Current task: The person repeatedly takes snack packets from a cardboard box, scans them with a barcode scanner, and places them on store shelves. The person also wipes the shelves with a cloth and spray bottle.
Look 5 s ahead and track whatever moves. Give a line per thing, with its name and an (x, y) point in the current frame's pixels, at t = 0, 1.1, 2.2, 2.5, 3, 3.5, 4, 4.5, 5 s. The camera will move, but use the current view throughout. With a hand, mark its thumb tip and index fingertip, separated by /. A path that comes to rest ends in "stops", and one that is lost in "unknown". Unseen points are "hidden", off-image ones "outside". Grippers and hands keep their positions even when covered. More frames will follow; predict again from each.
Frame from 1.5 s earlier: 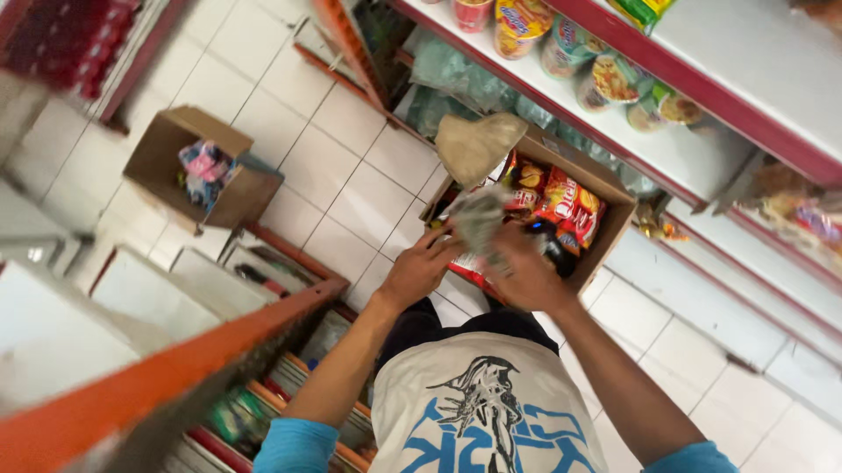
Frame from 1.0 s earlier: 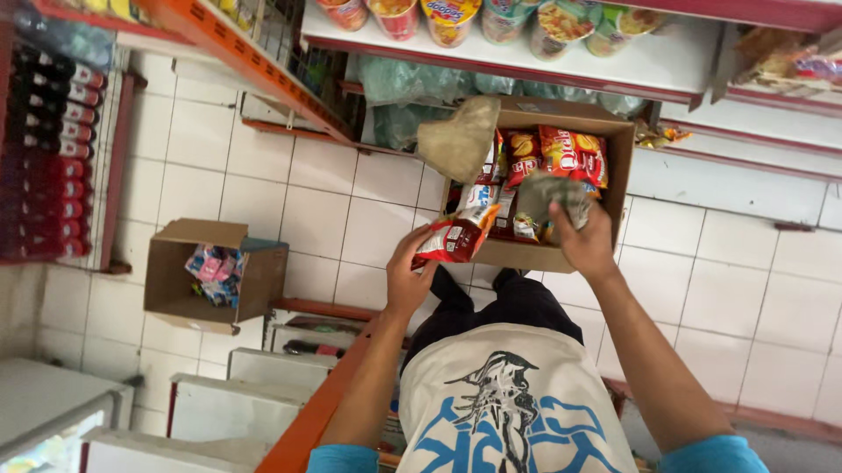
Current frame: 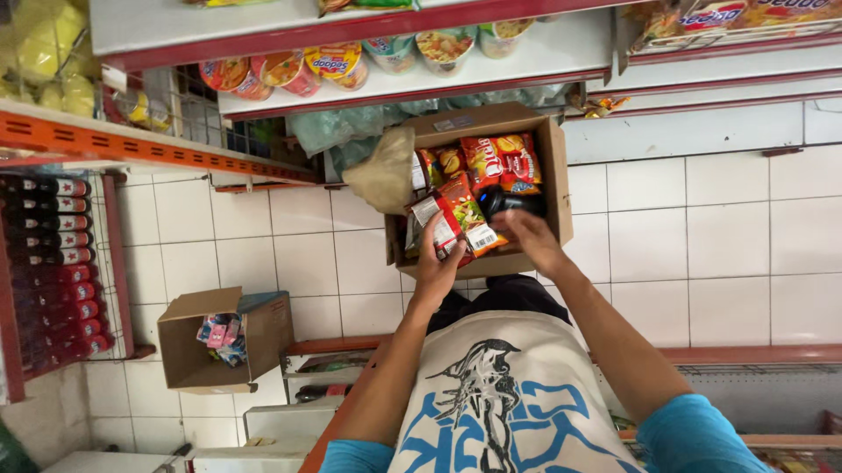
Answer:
red Qtela chip packet: (459, 221) (424, 156) (438, 166) (419, 187) (436, 193) (518, 195) (569, 198) (593, 296) outside
black barcode scanner: (510, 204) (500, 217) (484, 221) (596, 230) stops
large open cardboard snack box: (480, 192) (480, 192) (483, 189) (476, 193) (491, 193) (557, 196) (597, 202) stops
left hand: (463, 242)/(441, 212) (446, 186)/(415, 156) (414, 184)/(439, 154) (385, 195)/(413, 184) (405, 199)/(431, 193) (481, 198)/(511, 190) (529, 206)/(567, 196) (529, 279)/(588, 269) outside
right hand: (506, 222)/(500, 222) (491, 233)/(491, 215) (433, 222)/(471, 217) (364, 226)/(418, 216) (395, 219)/(441, 218) (464, 215)/(513, 225) (508, 220)/(561, 239) (542, 276)/(572, 313) outside

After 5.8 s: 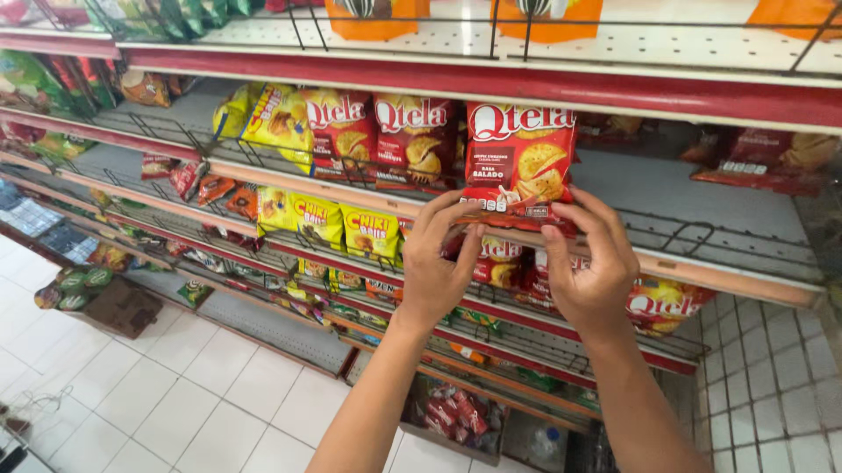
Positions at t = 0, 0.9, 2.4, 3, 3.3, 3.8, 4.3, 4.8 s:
left hand: (480, 224)/(475, 199) (495, 203)/(495, 151) outside outside outside outside outside outside
right hand: (550, 223)/(563, 207) (534, 200)/(536, 186) outside outside outside outside outside outside

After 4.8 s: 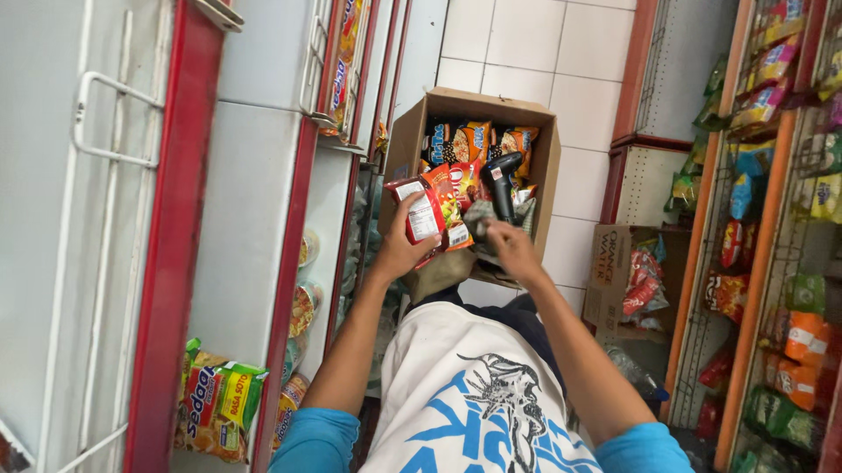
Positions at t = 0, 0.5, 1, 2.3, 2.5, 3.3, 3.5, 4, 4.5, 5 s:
red Qtela chip packet: (432, 210) (469, 196) (508, 233) (435, 186) (449, 184) (473, 165) (482, 163) (468, 168) (508, 187) outside
black barcode scanner: (500, 181) (500, 181) (500, 181) (500, 181) (504, 180) (543, 232) (541, 242) (547, 227) (528, 209) (513, 195)
green checkered cloth: (482, 219) (523, 224) (561, 180) (497, 217) (534, 212) stops
left hand: (438, 237)/(420, 194) (476, 232)/(466, 179) (515, 265)/(511, 199) (436, 201)/(412, 174) (456, 203)/(432, 176) (483, 198)/(454, 159) (494, 204)/(470, 156) (480, 206)/(459, 162) (511, 226)/(502, 179) (825, 329)/outside
right hand: (489, 230)/(484, 222) (535, 224)/(536, 217) (532, 204)/(545, 178) (486, 228)/(489, 210) (500, 219)/(519, 200) (516, 254)/(521, 248) (522, 266)/(527, 262) (527, 240)/(531, 244) (550, 225)/(561, 210) outside

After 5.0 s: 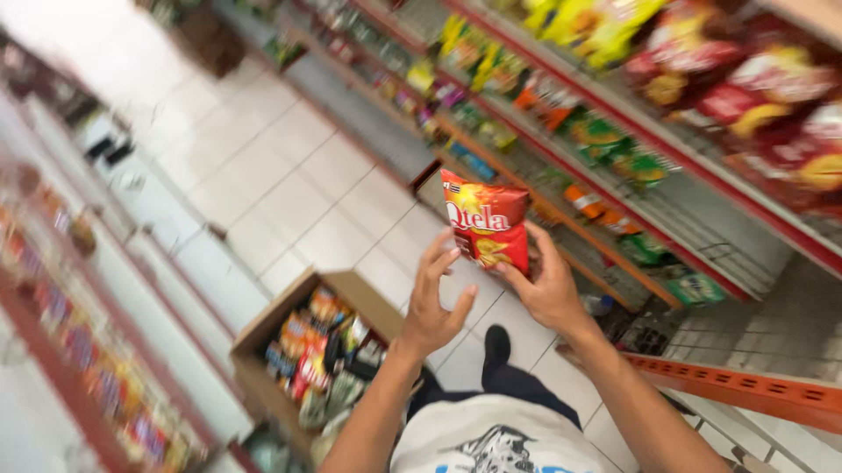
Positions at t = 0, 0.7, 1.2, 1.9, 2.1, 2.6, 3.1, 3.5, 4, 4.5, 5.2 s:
red Qtela chip packet: (485, 225) outside outside outside outside outside outside hidden hidden hidden hidden
black barcode scanner: (337, 347) (337, 347) (337, 347) (337, 347) (337, 347) (337, 347) (337, 347) (337, 347) (337, 347) (337, 347) (353, 352)
green checkered cloth: (337, 398) (337, 398) (337, 398) (337, 398) (337, 398) (337, 398) (337, 398) (337, 398) (304, 421) (238, 445) (238, 445)
left hand: (477, 286)/(456, 245) outside outside outside outside outside outside (470, 230)/(472, 224) (342, 396)/(333, 391) (366, 369)/(354, 363) (343, 384)/(312, 363)
right hand: (499, 265)/(514, 222) outside outside outside outside outside outside (499, 198)/(486, 198) (384, 368)/(383, 360) (381, 371)/(380, 358) (387, 387)/(374, 375)

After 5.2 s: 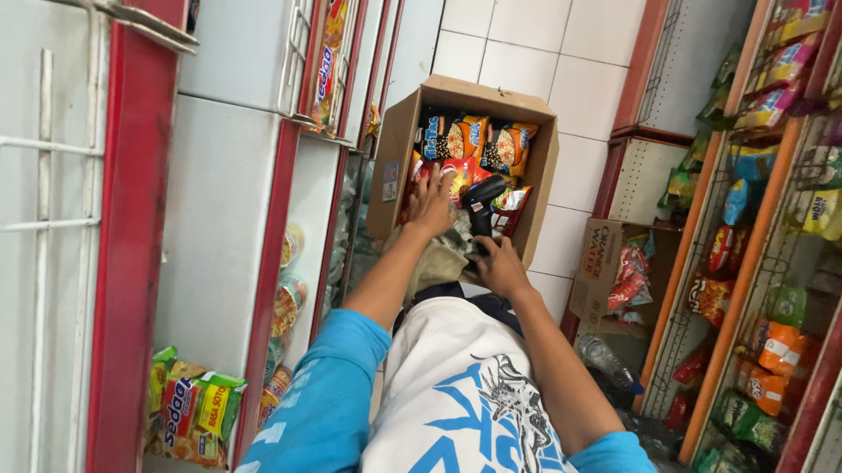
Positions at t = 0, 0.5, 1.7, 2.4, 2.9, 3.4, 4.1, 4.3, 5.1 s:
red Qtela chip packet: (447, 177) (448, 185) (543, 230) (538, 216) (533, 203) (415, 193) (410, 194) (459, 186) (675, 226)
black barcode scanner: (483, 204) (484, 204) (616, 224) (582, 263) (535, 267) (506, 195) (511, 165) stops
green checkered cloth: (458, 234) (458, 234) (458, 234) (458, 234) (458, 234) (458, 234) (483, 226) (564, 254) outside
left hand: (453, 215)/(453, 173) (461, 195)/(447, 166) (484, 202)/(515, 226) (534, 242)/(543, 190) (524, 239)/(529, 192) (416, 205)/(388, 173) (409, 207)/(375, 173) (456, 204)/(429, 160) (659, 252)/(670, 185)
right hand: (478, 259)/(479, 239) (475, 227)/(492, 220) (577, 241)/(579, 226) (556, 283)/(565, 271) (507, 286)/(517, 275) (499, 211)/(515, 199) (497, 213)/(510, 204) (529, 232)/(540, 212) (645, 306)/(651, 287)

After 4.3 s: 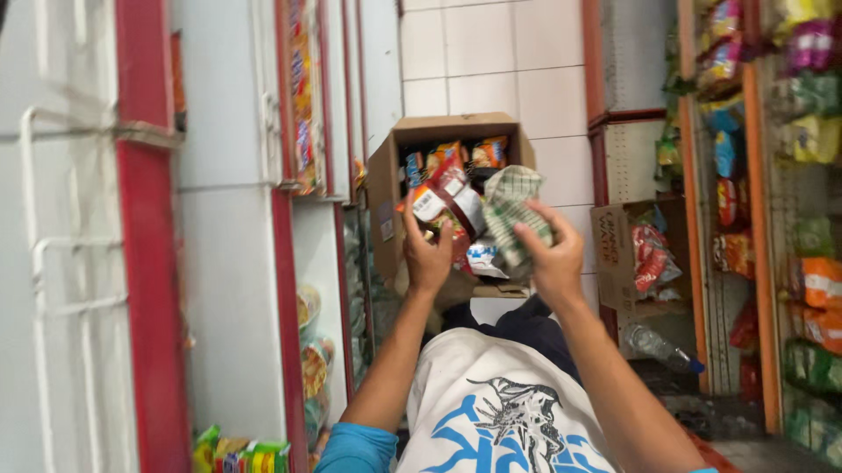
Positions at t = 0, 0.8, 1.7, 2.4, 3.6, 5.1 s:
red Qtela chip packet: (445, 206) (660, 185) outside outside hidden hidden
green checkered cloth: (513, 218) outside hidden hidden hidden outside
left hand: (446, 222)/(411, 190) (642, 213)/(629, 149) outside outside outside (650, 234)/(660, 230)
right hand: (519, 230)/(524, 208) (649, 268)/(646, 247) outside outside outside (730, 301)/(739, 269)

